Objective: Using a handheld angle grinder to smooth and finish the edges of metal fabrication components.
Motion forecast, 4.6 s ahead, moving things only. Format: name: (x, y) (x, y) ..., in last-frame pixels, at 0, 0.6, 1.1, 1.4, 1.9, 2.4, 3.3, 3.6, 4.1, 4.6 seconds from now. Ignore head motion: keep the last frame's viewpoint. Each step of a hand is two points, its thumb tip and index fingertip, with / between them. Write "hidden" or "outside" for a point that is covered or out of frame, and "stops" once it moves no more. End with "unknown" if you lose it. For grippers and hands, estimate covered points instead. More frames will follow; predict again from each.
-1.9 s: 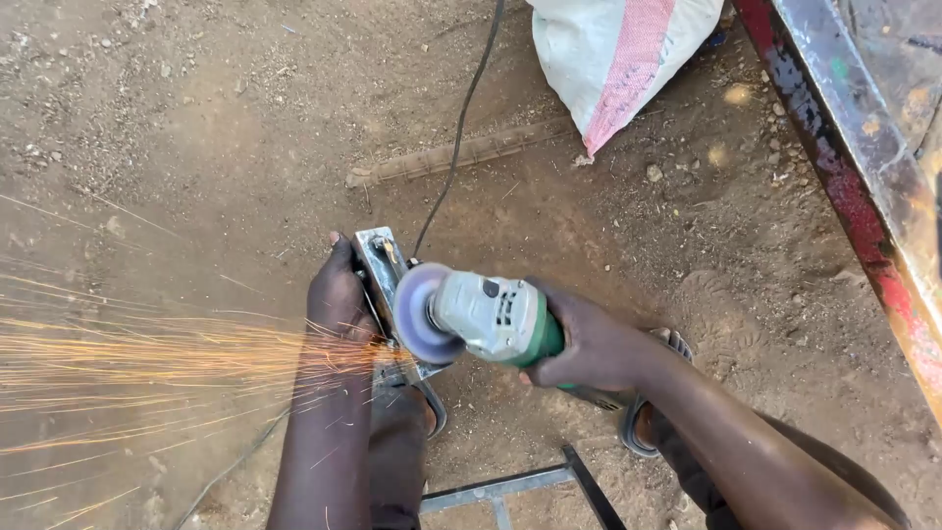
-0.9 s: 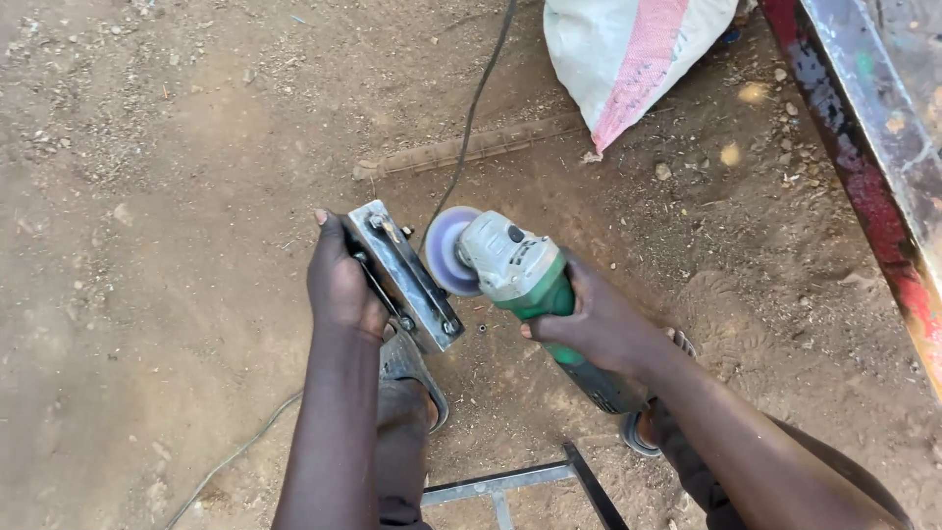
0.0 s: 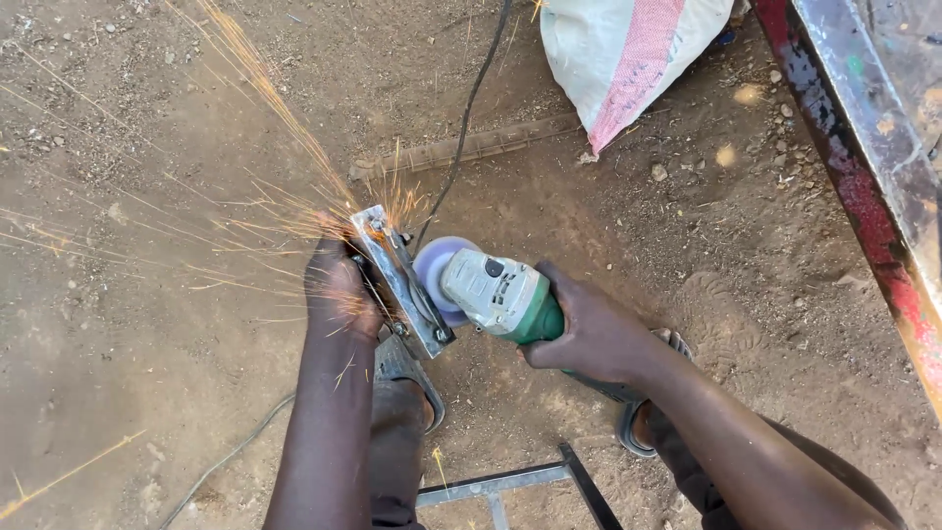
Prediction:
green and grey angle grinder: (527, 312) (527, 320) (537, 300) (549, 288) (562, 260) (541, 315) (563, 268) (595, 241) (604, 243) (569, 261)
welded steel bracket with bolts: (400, 283) (403, 291) (423, 296) (433, 301) (450, 315) (422, 289) (399, 262) (447, 284) (451, 272) (472, 269)
left hand: (346, 205)/(379, 221) (344, 217)/(379, 229) (369, 221)/(396, 239) (383, 221)/(403, 244) (414, 213)/(430, 250) (361, 210)/(390, 234) (312, 209)/(333, 219) (427, 244)/(419, 251) (453, 245)/(455, 248) (429, 214)/(489, 245)
right hand: (530, 366)/(525, 308) (536, 365)/(519, 307) (540, 346)/(530, 287) (538, 328)/(537, 271) (550, 294)/(564, 237) (531, 346)/(520, 298) (543, 303)/(559, 248) (567, 268)/(590, 224) (565, 261)/(600, 218) (547, 290)/(571, 237)

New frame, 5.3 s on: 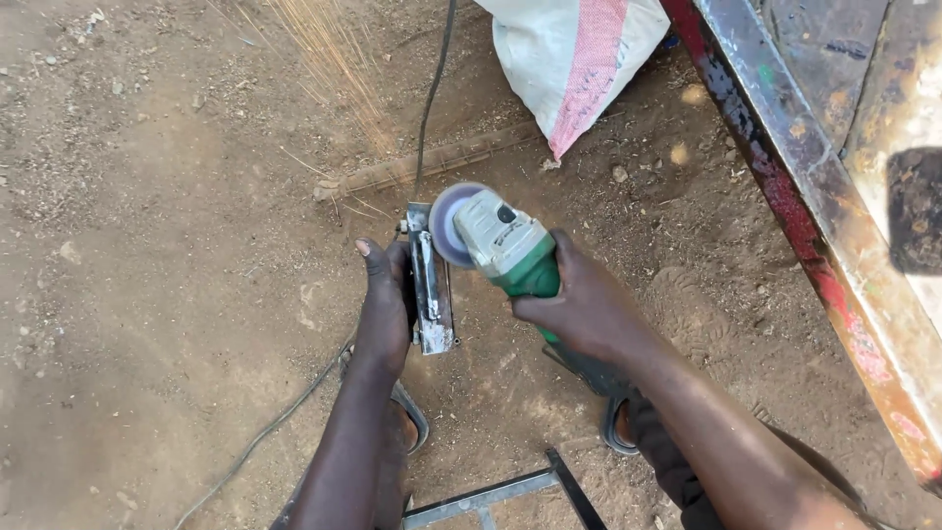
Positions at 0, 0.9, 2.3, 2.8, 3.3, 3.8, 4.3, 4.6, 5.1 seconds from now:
green and grey angle grinder: (530, 274) (521, 303) (519, 289) (515, 295) (515, 292) (515, 295) (526, 276) (515, 291) (523, 283)
welded steel bracket with bolts: (428, 280) (384, 255) (419, 277) (407, 274) (413, 281) (414, 288) (406, 259) (409, 259) (401, 248)
left hand: (348, 239)/(441, 253) (277, 240)/(392, 230) (340, 237)/(415, 232) (316, 236)/(424, 228) (313, 229)/(433, 236) (324, 237)/(435, 243) (347, 238)/(403, 225) (338, 246)/(402, 226) (302, 247)/(391, 208)
right hand: (507, 309)/(525, 251) (511, 350)/(507, 286) (509, 327)/(517, 270) (511, 332)/(510, 276) (511, 330)/(508, 273) (509, 331)/(506, 275) (509, 314)/(511, 257) (506, 329)/(507, 267) (511, 320)/(522, 265)

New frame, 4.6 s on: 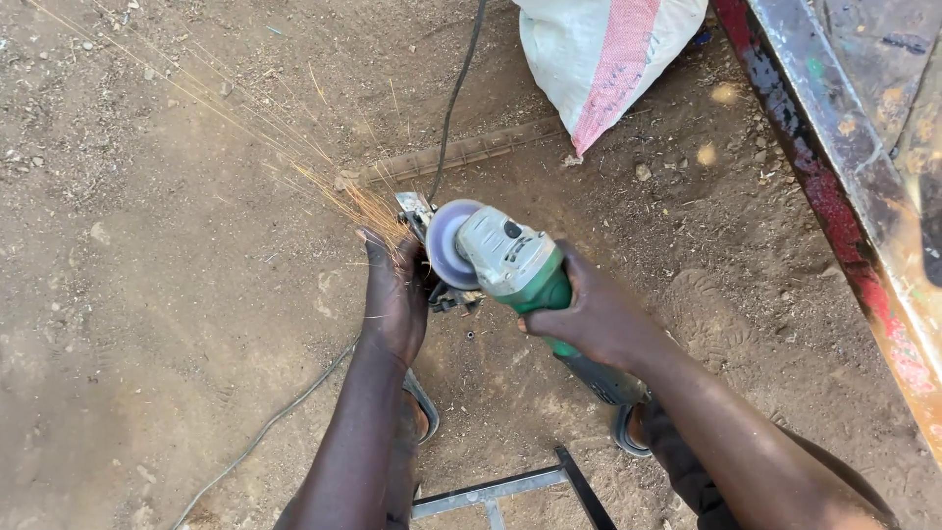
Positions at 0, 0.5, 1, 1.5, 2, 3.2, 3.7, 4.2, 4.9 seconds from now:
green and grey angle grinder: (537, 289) (546, 281) (538, 302) (585, 300) (622, 342) hidden hidden (588, 262) (543, 315)
welded steel bracket with bolts: (431, 253) (424, 242) (369, 223) (370, 225) (402, 276) hidden hidden hidden hidden
welded steel bracket with bolts: hidden hidden hidden hidden hidden hidden outside outside (350, 277)
left hand: (364, 237)/(426, 220) (330, 236)/(416, 202) (278, 242)/(348, 182) (357, 242)/(351, 202) (392, 272)/(400, 251) unknown
right hand: (527, 327)/(530, 265) (532, 317)/(545, 263) (523, 337)/(530, 281) (561, 326)/(577, 290) (601, 350)/(605, 329) unknown

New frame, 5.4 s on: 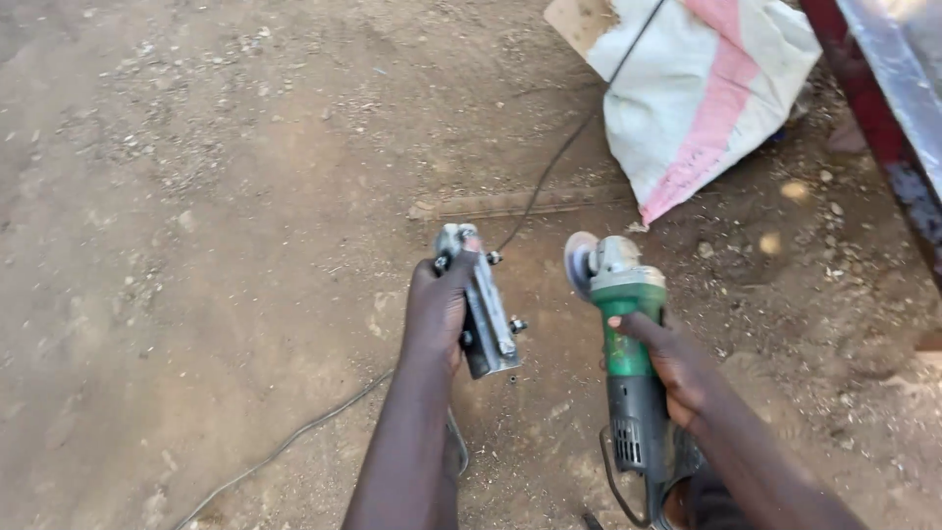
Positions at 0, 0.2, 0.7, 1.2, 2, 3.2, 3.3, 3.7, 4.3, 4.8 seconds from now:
green and grey angle grinder: (630, 324) (636, 349) (619, 366) (605, 372) (617, 372) (612, 369) (611, 380) (616, 362) stops
welded steel bracket with bolts: (478, 300) (485, 296) (517, 313) (508, 318) (506, 325) (483, 322) (476, 320) (473, 319) (481, 326) (483, 325)
left hand: (479, 234)/(467, 260) (448, 247)/(475, 266) (491, 251)/(518, 272) (488, 256)/(524, 276) (486, 263)/(514, 281) (477, 288)/(488, 297) (475, 278)/(487, 287) (470, 286)/(481, 294) (477, 286)/(486, 294) (479, 284)/(485, 293)
right hand: (603, 328)/(616, 312) (619, 361)/(616, 343) (615, 380)/(600, 344) (602, 389)/(585, 352) (606, 388)/(591, 354) (590, 412)/(590, 351) (592, 423)/(593, 362) (596, 415)/(600, 351) (597, 415)/(596, 355) (604, 416)/(600, 357)

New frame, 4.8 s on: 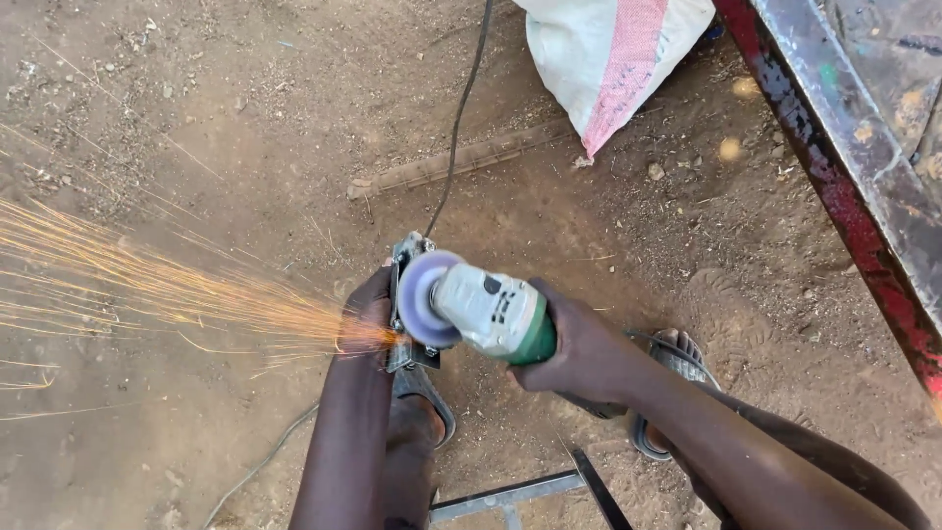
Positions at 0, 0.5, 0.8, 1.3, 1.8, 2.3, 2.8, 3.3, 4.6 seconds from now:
green and grey angle grinder: (524, 330) (517, 338) (523, 320) (524, 326) (520, 322) (540, 286) (536, 305) (558, 275) (565, 272)
welded steel bracket with bolts: (411, 303) (392, 293) (397, 295) (393, 292) (371, 284) (392, 276) (414, 288) (417, 277) (453, 332)
left hand: (397, 262)/(408, 270) (383, 254)/(397, 260) (383, 257)/(407, 259) (360, 257)/(382, 261) (351, 248)/(367, 257) (345, 236)/(382, 249) (388, 241)/(415, 250) (382, 234)/(414, 249) (461, 270)/(471, 293)
right hand: (514, 381)/(509, 320) (513, 384)/(504, 323) (510, 372)/(509, 310) (516, 369)/(512, 310) (509, 368)/(507, 307) (526, 326)/(536, 275) (527, 341)/(520, 295) (532, 306)/(551, 255) (549, 321)/(563, 254)

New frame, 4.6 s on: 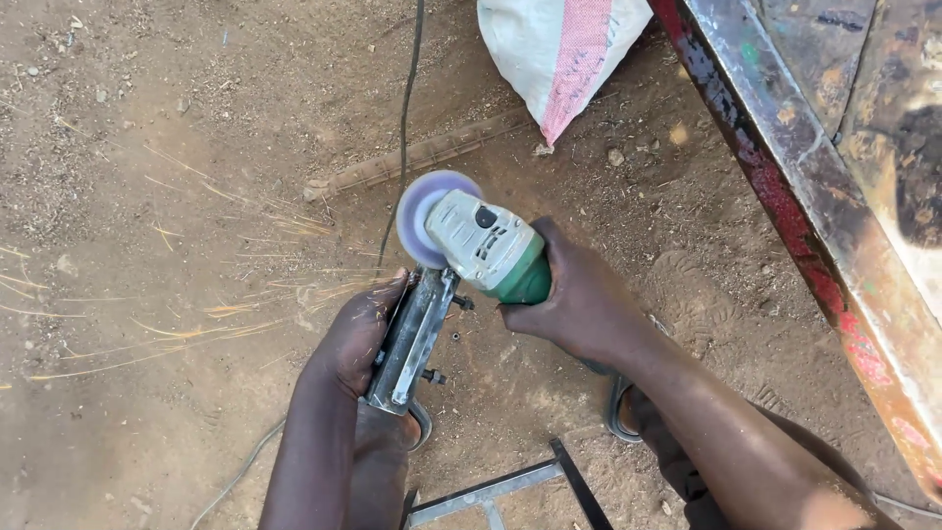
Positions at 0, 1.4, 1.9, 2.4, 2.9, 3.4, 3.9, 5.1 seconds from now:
green and grey angle grinder: (518, 271) (519, 264) (515, 284) (520, 270) (502, 324) (512, 319) (538, 265) (525, 263)
welded steel bracket with bolts: (411, 339) (414, 308) (402, 279) (422, 287) (361, 261) (331, 256) (417, 313) (416, 308)
left hand: (415, 274)/(428, 296) (344, 249)/(435, 264) (301, 256)/(412, 249) (318, 259)/(427, 258) (249, 260)/(372, 218) (311, 266)/(322, 227) (386, 265)/(429, 277) (328, 253)/(439, 265)
right hand: (504, 322)/(516, 252) (499, 304)/(522, 243) (500, 324)/(511, 266) (504, 313)/(523, 257) (503, 375)/(499, 313) (510, 371)/(497, 308) (521, 311)/(530, 251) (508, 305)/(520, 249)

